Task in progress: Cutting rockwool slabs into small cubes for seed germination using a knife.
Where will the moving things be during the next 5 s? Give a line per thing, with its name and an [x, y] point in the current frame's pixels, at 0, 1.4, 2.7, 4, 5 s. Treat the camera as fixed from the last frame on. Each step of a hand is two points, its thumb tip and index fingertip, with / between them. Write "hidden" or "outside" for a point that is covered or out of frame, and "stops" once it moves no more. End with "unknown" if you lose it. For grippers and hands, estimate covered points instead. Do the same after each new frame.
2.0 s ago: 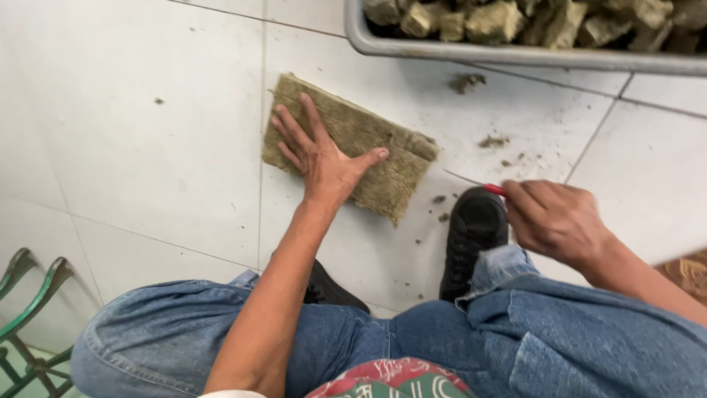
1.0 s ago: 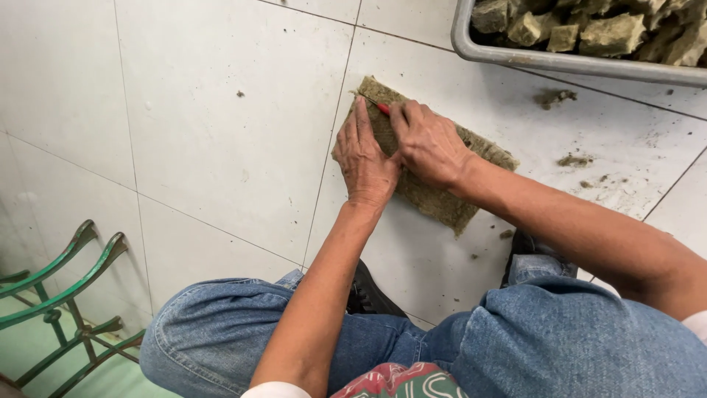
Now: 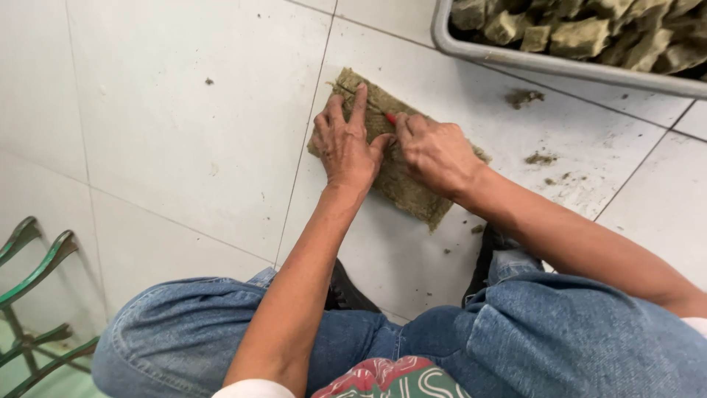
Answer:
red-handled knife: [388, 115] [439, 145] [460, 170] [485, 177] [508, 146]
wide rockwool slab: [395, 149] [395, 149] [395, 149] [395, 149] [418, 160]
left hand: [387, 142]/[363, 87] [424, 162]/[413, 117] [445, 189]/[439, 145] [444, 186]/[438, 141] [362, 148]/[346, 122]
right hand: [412, 144]/[409, 120] [468, 176]/[455, 146] [479, 219]/[479, 178] [520, 191]/[521, 193] [512, 168]/[500, 158]

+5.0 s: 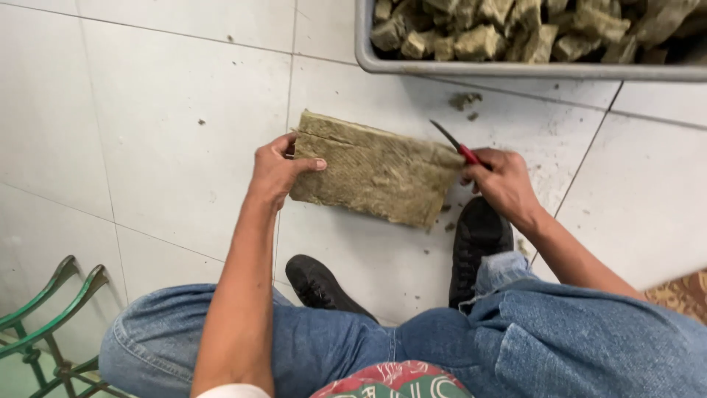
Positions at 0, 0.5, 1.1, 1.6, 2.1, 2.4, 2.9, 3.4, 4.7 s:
red-handled knife: [461, 149] [395, 127] [364, 179] [322, 195] [318, 192] [320, 187] [334, 174] [334, 167] [355, 154]
wide rockwool slab: [373, 170] [334, 124] [301, 137] [293, 137] [290, 134] [297, 133] [299, 120] [301, 117] [293, 109]
left hand: [325, 166]/[314, 146] [324, 139]/[359, 146] [303, 204]/[255, 152] [304, 200]/[254, 151] [300, 200]/[250, 150] [298, 200]/[255, 145] [295, 190]/[256, 129] [310, 174]/[279, 151] [303, 168]/[291, 160]
right hand: [467, 168]/[457, 161] [394, 166]/[384, 146] [373, 198]/[361, 183] [334, 203]/[323, 184] [333, 198]/[317, 181] [336, 195]/[324, 181] [346, 183]/[339, 169] [345, 175]/[341, 162] [366, 163]/[365, 152]

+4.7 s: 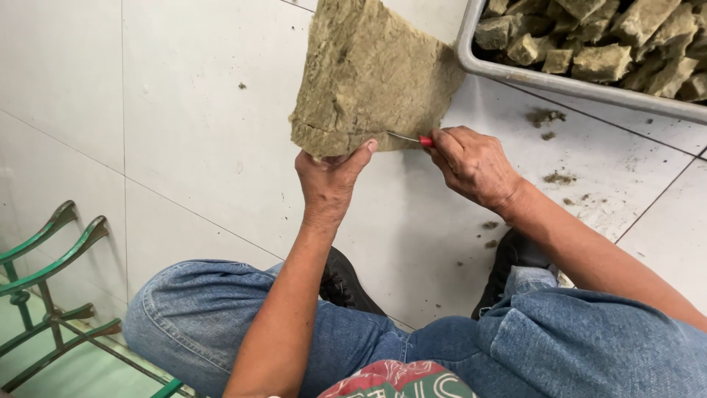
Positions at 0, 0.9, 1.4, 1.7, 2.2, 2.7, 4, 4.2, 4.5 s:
red-handled knife: [422, 140] [470, 138] [449, 116] [452, 134] [483, 148] [457, 149] [425, 122] [422, 121] [431, 131]
wide rockwool slab: [373, 77] [368, 110] [406, 126] [418, 171] [429, 182] [421, 146] [432, 150] stops
left hand: [372, 144]/[359, 133] [361, 155]/[374, 152] [385, 161]/[344, 142] [390, 141]/[334, 104] [423, 167]/[406, 132] [429, 138]/[396, 91] [390, 126]/[389, 97] stops
right hand: [431, 153]/[435, 140] [470, 155]/[466, 155] [454, 128]/[449, 131] [453, 149]/[454, 145] [480, 162]/[475, 146] [466, 153]/[465, 135] [454, 161]/[439, 119] [456, 164]/[442, 119] [462, 156]/[450, 127]

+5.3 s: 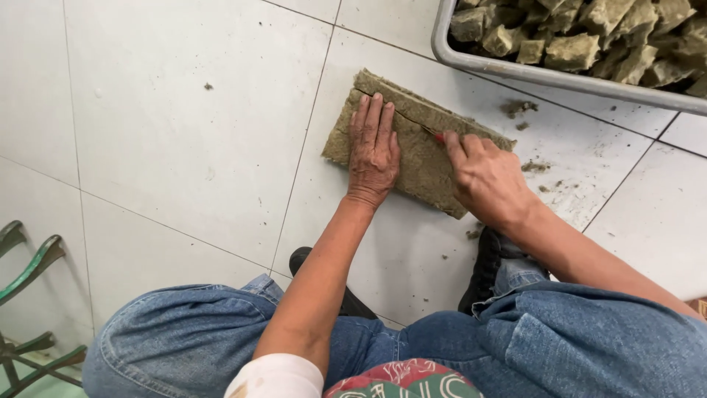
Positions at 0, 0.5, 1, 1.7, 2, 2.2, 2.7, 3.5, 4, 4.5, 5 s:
red-handled knife: [436, 135] [462, 145] [454, 141] [450, 134] [458, 143] [479, 154] [446, 138] [443, 139] [451, 150] [466, 155] [468, 157]
wide rockwool slab: [415, 145] [415, 145] [415, 145] [415, 145] [415, 145] [442, 163] [443, 156] stops
left hand: [391, 134]/[388, 102] [392, 135]/[393, 103] [423, 146]/[415, 117] [426, 144]/[407, 110] [430, 146]/[407, 109] [416, 136]/[392, 104] [408, 136]/[399, 105] [407, 136]/[401, 106] [428, 155]/[433, 125] [426, 154]/[431, 123] [443, 160]/[448, 128]
right hand: [461, 173]/[446, 129] [490, 173]/[473, 143] [476, 162]/[468, 136] [482, 165]/[464, 129] [476, 166]/[466, 136] [497, 178]/[491, 158] [470, 156]/[460, 137] [472, 163]/[458, 130] [473, 175]/[460, 138] [490, 185]/[475, 151] [496, 187]/[486, 155]

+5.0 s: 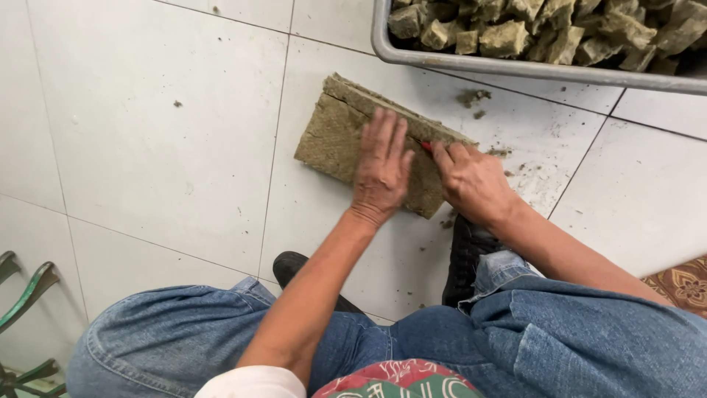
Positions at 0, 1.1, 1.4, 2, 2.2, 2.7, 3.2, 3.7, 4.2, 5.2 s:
red-handled knife: [426, 146] [453, 157] [454, 159] [452, 156] [472, 160] [399, 133] [419, 133] [451, 145] [440, 135] [383, 87]
wide rockwool slab: [383, 146] [383, 146] [383, 146] [383, 146] [383, 146] [383, 146] [383, 146] [371, 148] [335, 162] [280, 163]
narrow rockwool strip: hidden hidden hidden hidden hidden hidden hidden [392, 100] [392, 100] [381, 109]
left hand: [403, 152]/[402, 119] [406, 152]/[399, 120] [404, 151]/[397, 119] [400, 148]/[391, 115] [406, 151]/[376, 118] [386, 145]/[356, 108] [385, 138]/[355, 101] [392, 149]/[389, 131] [361, 167]/[357, 146] [377, 108]/[332, 79]
right hand: [457, 171]/[442, 142] [478, 176]/[478, 166] [484, 170]/[476, 158] [482, 166]/[473, 153] [502, 181]/[500, 176] [426, 154]/[419, 132] [438, 150]/[439, 137] [480, 166]/[478, 154] [462, 147]/[463, 142] [404, 98]/[401, 90]

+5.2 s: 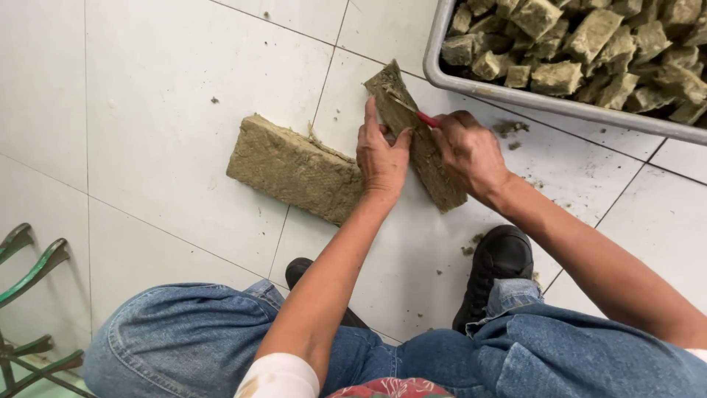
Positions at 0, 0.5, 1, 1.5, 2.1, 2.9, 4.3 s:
red-handled knife: [421, 115] [470, 125] [558, 145] [466, 149] [388, 119] [383, 119] [383, 110]
narrow rockwool strip: [416, 136] [412, 129] [471, 151] [423, 158] [403, 158] [406, 135] [416, 130]
left hand: [409, 132]/[370, 98] [389, 125]/[365, 80] [452, 167]/[456, 143] [419, 163]/[375, 149] [372, 126]/[356, 105] [384, 121]/[363, 96] [388, 121]/[364, 91]
right hand: [440, 128]/[438, 119] [482, 144]/[476, 140] [567, 169]/[559, 165] [487, 172]/[482, 155] [419, 153]/[397, 119] [409, 152]/[392, 117] [415, 148]/[394, 110]

